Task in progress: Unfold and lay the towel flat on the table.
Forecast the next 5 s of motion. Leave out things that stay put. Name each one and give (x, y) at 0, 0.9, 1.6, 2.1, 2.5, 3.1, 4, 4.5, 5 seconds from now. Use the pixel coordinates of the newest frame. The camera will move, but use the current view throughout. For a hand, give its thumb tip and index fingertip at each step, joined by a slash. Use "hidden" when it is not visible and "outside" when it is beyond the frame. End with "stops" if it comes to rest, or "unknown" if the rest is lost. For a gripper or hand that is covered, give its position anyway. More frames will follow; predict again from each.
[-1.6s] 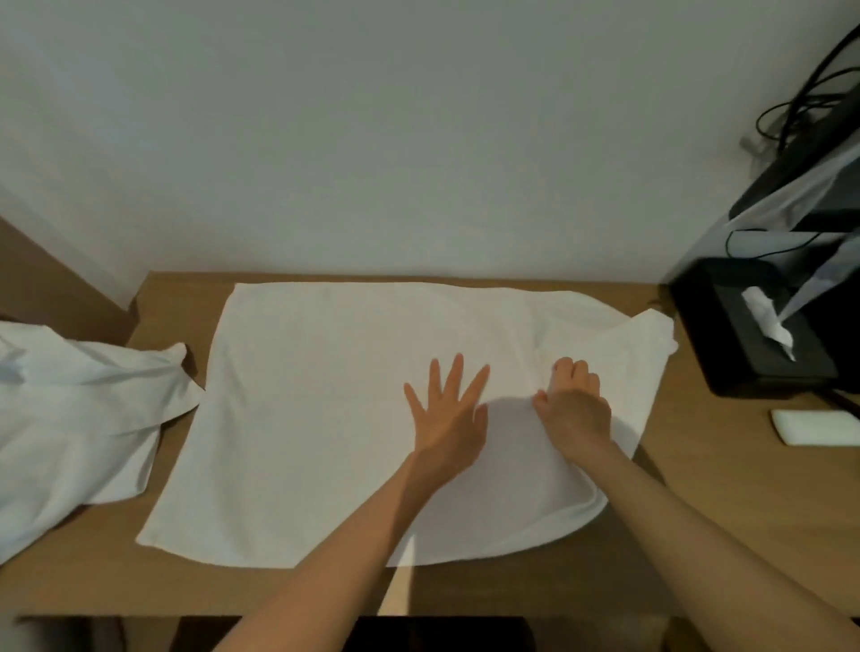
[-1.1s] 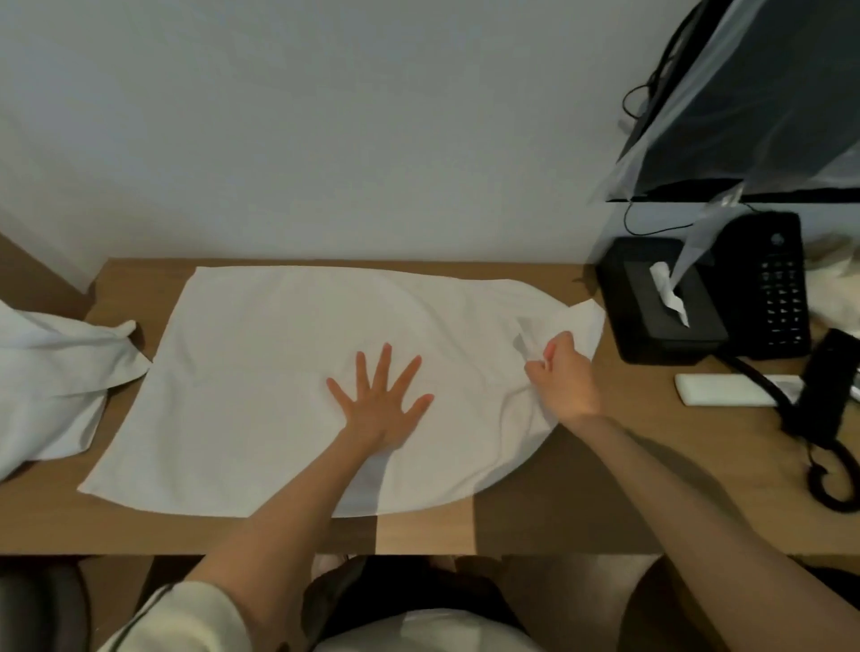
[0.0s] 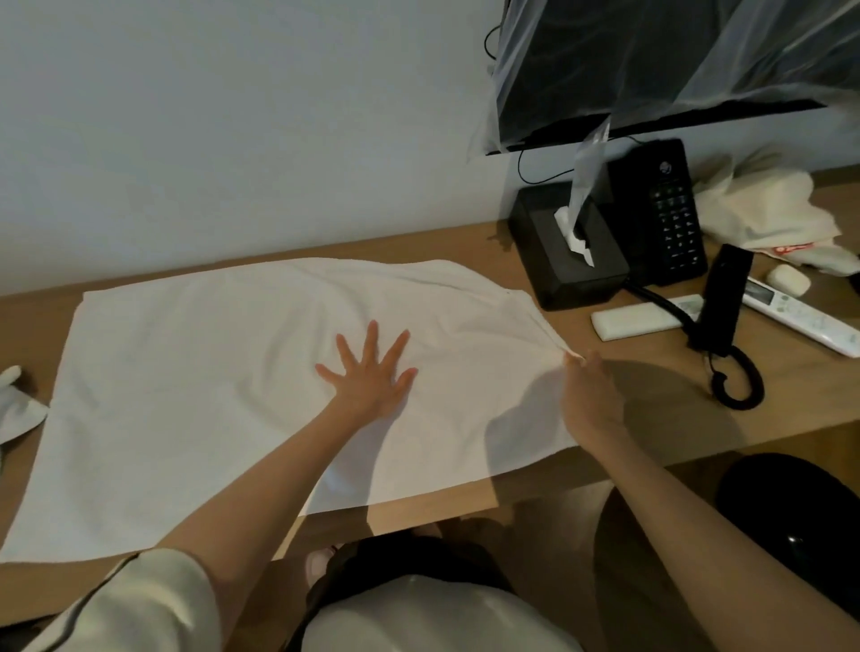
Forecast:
white towel: (289, 397) (304, 380) (296, 389) (302, 380) (311, 376) (322, 374) (304, 374) (291, 382) (277, 394)
left hand: (412, 365)/(400, 331) (385, 318)/(395, 301) (378, 310)/(385, 296) (419, 295)/(418, 265) (362, 281)/(346, 254) (308, 298)/(294, 269) (233, 330)/(210, 302) (114, 423)/(108, 390) (39, 484)/(10, 456)
right hand: (567, 375)/(571, 351) (481, 269)/(480, 258) (495, 265)/(497, 254) (444, 301)/(443, 267) (453, 270)/(467, 239) (343, 292)/(341, 263) (316, 319)/(314, 283) (294, 377)/(299, 344) (261, 404)/(258, 369)

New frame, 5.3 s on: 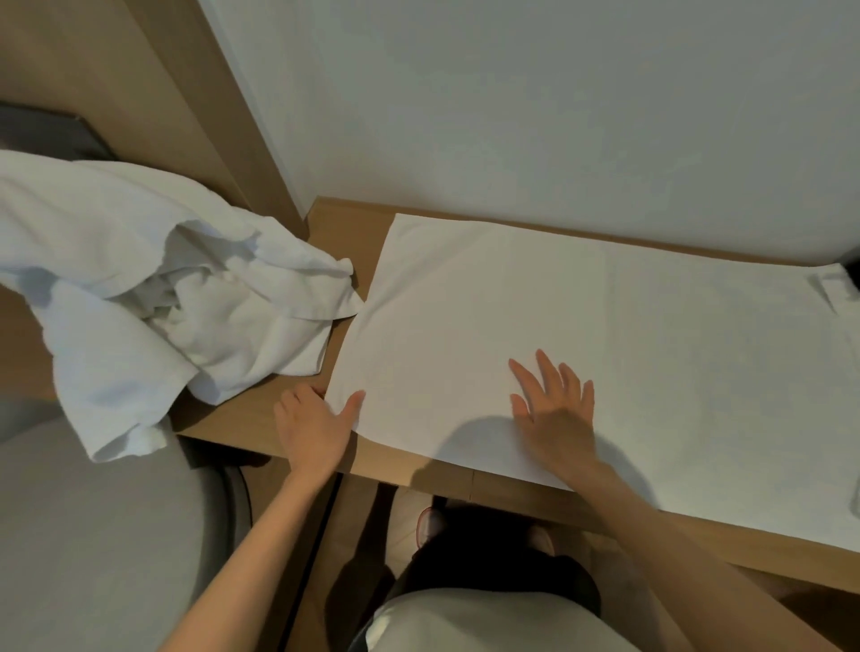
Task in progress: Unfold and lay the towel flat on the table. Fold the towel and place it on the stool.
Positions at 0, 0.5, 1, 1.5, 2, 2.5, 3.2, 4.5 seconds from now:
white towel: (598, 376) (691, 381) (685, 378) (699, 386) (709, 378) (697, 360) (622, 329) (558, 565)
left hand: (355, 390)/(315, 392) (481, 323)/(473, 337) (640, 402)/(626, 411) (641, 405)/(637, 425) (666, 334)/(653, 374) (682, 265)/(689, 264) (521, 270)/(545, 247) (246, 425)/(280, 393)
right hand: (517, 394)/(515, 359) (621, 377)/(609, 348) (841, 487)/(859, 461) outside (746, 341)/(765, 336) (698, 285)/(682, 244) (691, 192)/(713, 183) outside

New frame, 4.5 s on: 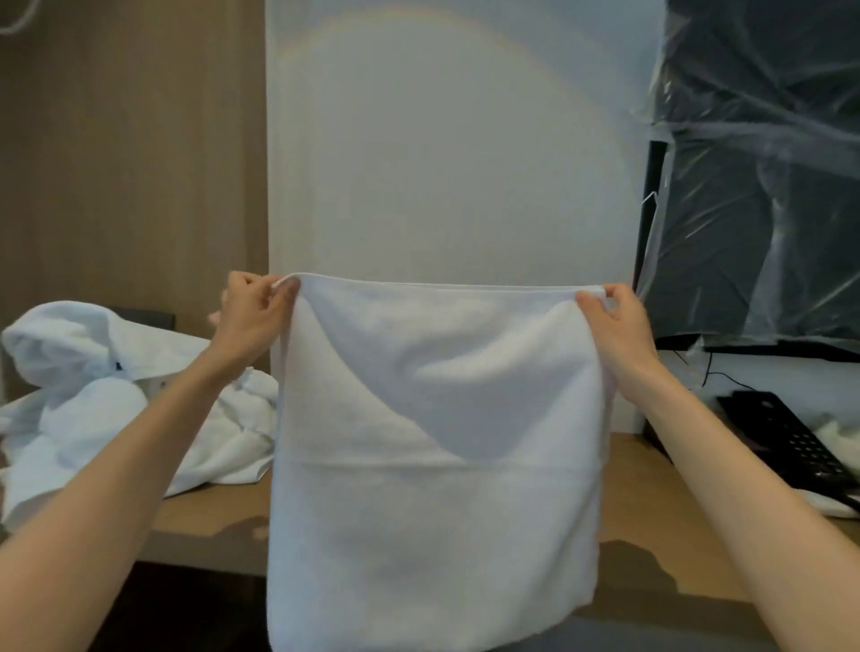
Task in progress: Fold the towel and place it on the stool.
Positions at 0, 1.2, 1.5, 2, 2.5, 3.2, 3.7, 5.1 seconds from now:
white towel: (437, 464) (442, 516) (448, 510) (447, 500) (450, 507) (452, 513) (460, 508) (462, 511)
left hand: (297, 275)/(301, 295) (353, 404)/(353, 418) (364, 418)/(368, 436) (436, 435)/(433, 424) (399, 433)/(371, 421) (411, 456)/(396, 441) (449, 475)/(441, 456) (398, 551)/(399, 511)
right hand: (580, 290)/(584, 298) (528, 419)/(527, 422) (530, 431)/(533, 431) (446, 438)/(445, 428) (485, 438)/(496, 428) (486, 457)/(494, 446) (471, 486)/(477, 467) (504, 532)/(501, 507)

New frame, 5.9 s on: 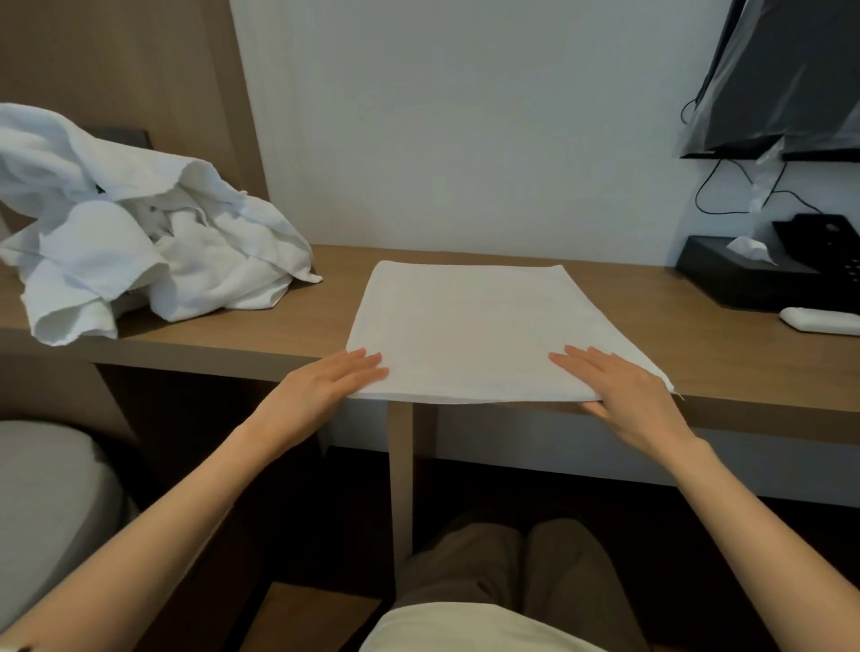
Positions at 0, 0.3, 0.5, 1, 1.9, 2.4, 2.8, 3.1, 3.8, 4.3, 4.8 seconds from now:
white towel: (484, 333) (481, 315) (480, 311) (479, 287) (475, 307) (472, 306) (475, 303) (475, 304) (477, 296) (486, 307) (498, 303)
left hand: (337, 400)/(385, 365) (338, 338)/(364, 319) (335, 297)/(356, 295) (352, 234)/(359, 249) (377, 251)/(374, 268) (383, 257)/(373, 270) (463, 283)/(462, 267) (463, 280)/(460, 269) (403, 280)/(386, 280) (427, 304)/(412, 327) (461, 390)/(472, 327)
right hand: (571, 397)/(552, 350) (620, 366)/(600, 346) (617, 327)/(610, 328) (617, 252)/(611, 265) (572, 264)/(577, 272) (567, 269)/(578, 265) (478, 279)/(478, 269) (487, 283)/(491, 271) (475, 302)/(470, 296) (561, 305)/(524, 294) (523, 401)/(505, 335)

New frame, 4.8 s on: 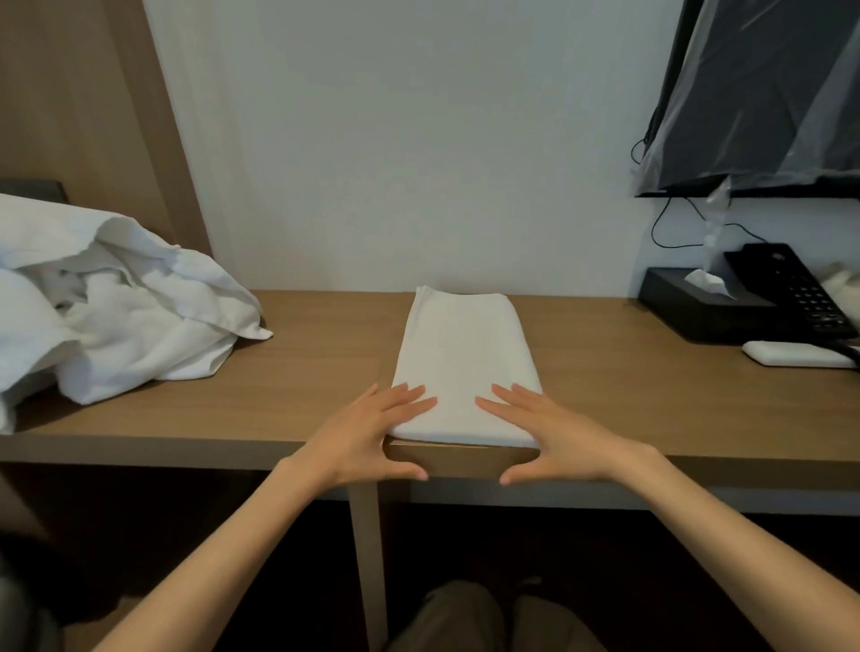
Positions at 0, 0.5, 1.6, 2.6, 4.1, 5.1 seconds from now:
white towel: (465, 366) (469, 363) (449, 298) (132, 277) hidden hidden
left hand: (430, 469)/(439, 392) (423, 393)/(424, 393) (409, 259)/(406, 274) (88, 155)/(75, 157) unknown
right hand: (499, 477)/(475, 399) (527, 394)/(526, 399) (481, 245)/(481, 245) (126, 169)/(160, 160) unknown

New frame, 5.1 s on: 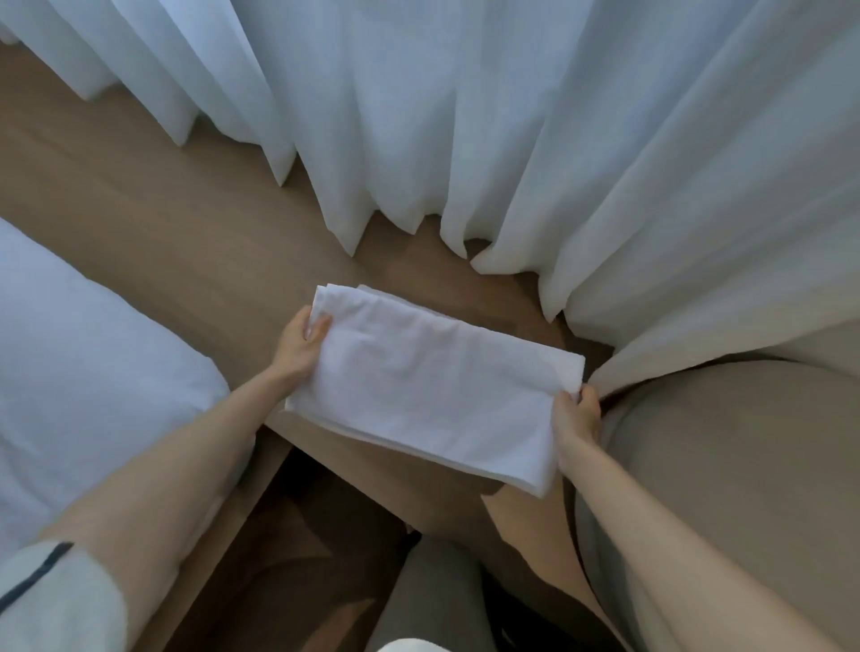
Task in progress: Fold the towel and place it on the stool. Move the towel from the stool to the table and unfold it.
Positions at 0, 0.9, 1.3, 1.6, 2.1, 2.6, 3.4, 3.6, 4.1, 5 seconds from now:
white towel: (437, 386) (437, 363) (439, 363) (434, 356) (434, 356) (434, 356) hidden hidden hidden hidden
left hand: (330, 311)/(334, 320) (353, 340)/(338, 340) (357, 341)/(343, 320) (440, 358)/(448, 336) (789, 538)/(798, 493) outside unknown
right hand: (563, 398)/(563, 384) (515, 405)/(528, 401) (520, 408)/(534, 396) (563, 395)/(560, 378) outside outside unknown

